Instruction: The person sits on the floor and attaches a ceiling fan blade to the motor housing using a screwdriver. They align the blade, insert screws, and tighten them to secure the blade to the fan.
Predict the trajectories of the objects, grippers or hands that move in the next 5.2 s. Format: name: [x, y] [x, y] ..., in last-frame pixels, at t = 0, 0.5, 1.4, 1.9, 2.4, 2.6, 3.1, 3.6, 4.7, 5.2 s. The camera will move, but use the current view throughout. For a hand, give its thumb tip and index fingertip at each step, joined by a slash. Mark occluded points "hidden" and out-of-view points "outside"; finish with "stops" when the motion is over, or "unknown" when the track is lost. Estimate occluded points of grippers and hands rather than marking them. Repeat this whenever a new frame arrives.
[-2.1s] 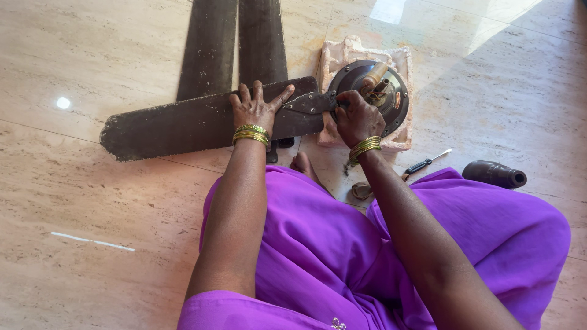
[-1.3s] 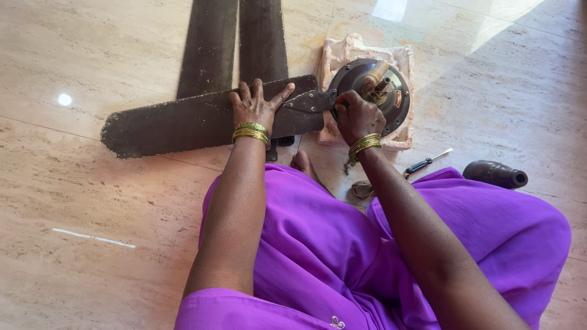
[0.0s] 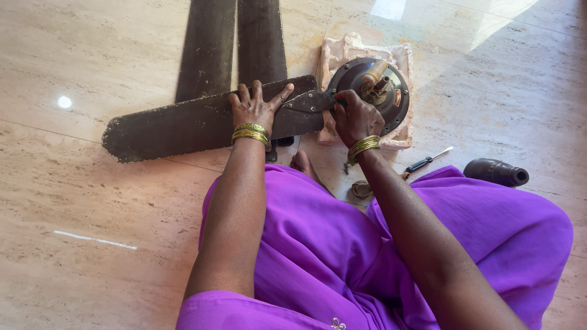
black-handled screwdriver: [427, 160] [427, 160] [427, 160] [427, 160] [433, 166] [431, 167] [417, 162] [414, 164] stops
dark brown fan blade with bracket: [214, 121] [213, 122] [217, 125] [222, 127] [224, 126] [222, 127] [220, 127] [220, 128] [233, 132] [238, 125]
left hand: [265, 151]/[292, 85] [265, 151]/[291, 84] [266, 153]/[293, 88] [269, 157]/[292, 90] [270, 157]/[293, 90] [270, 158]/[292, 91] [269, 159]/[292, 91] [270, 158]/[293, 91] [298, 155]/[294, 88] [291, 120]/[288, 122]
right hand: [335, 103]/[338, 99] [335, 105]/[337, 100] [362, 148]/[363, 142] [374, 193]/[367, 178] [390, 179]/[411, 171] [390, 178]/[411, 170] [392, 173]/[401, 171] [394, 167]/[404, 157] stops

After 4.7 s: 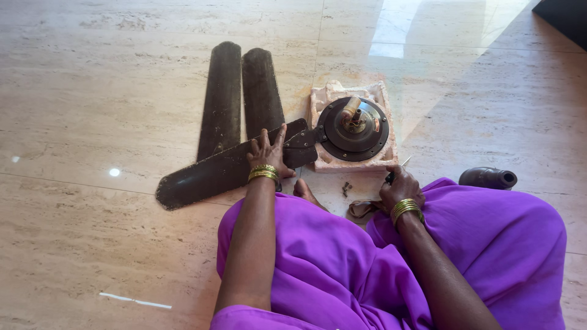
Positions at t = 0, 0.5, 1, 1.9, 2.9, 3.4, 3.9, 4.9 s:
black-handled screwdriver: [394, 172] [396, 172] [392, 171] [391, 163] [389, 154] [354, 140] [322, 105] [319, 101]
dark brown fan blade with bracket: [238, 165] [242, 159] [241, 160] [238, 159] [236, 155] [235, 155] [230, 155] [229, 153]
left hand: [295, 178]/[283, 123] [285, 148]/[283, 151] [290, 163]/[270, 173] [309, 160]/[273, 156] [291, 157]/[266, 168] [293, 155]/[274, 165] stops
right hand: [388, 182]/[389, 167] [386, 179]/[389, 166] [384, 177]/[385, 166] [385, 163]/[389, 155] [382, 153]/[388, 145] [352, 141]/[354, 134] [323, 103]/[325, 100] [318, 99]/[323, 97]

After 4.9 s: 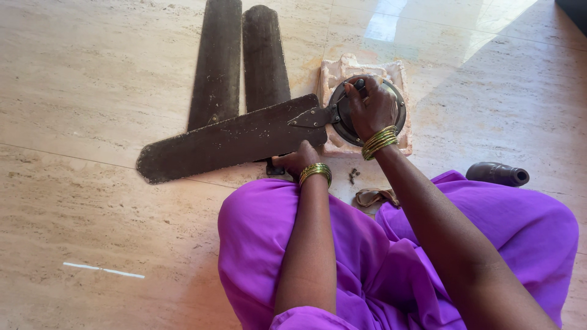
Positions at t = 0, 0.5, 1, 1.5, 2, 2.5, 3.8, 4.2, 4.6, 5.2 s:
right hand: [347, 87]/[352, 85] [346, 88]/[352, 87] [341, 87]/[350, 86] [342, 89]/[343, 74] [344, 85]/[345, 73] [348, 88]/[342, 60] stops

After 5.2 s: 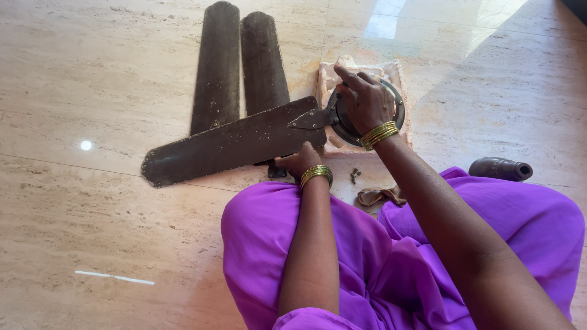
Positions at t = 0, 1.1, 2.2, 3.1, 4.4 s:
right hand: [340, 87]/[339, 66] [336, 81]/[347, 80] [347, 100]/[346, 91] [338, 89]/[341, 85] [333, 90]/[346, 88]

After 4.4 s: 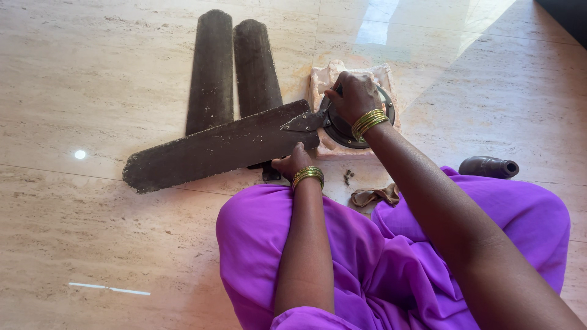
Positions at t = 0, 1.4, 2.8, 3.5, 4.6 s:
right hand: [325, 92]/[337, 90] [335, 98]/[343, 95] [338, 100]/[334, 99] [338, 108]/[328, 105] [332, 98]/[323, 101]

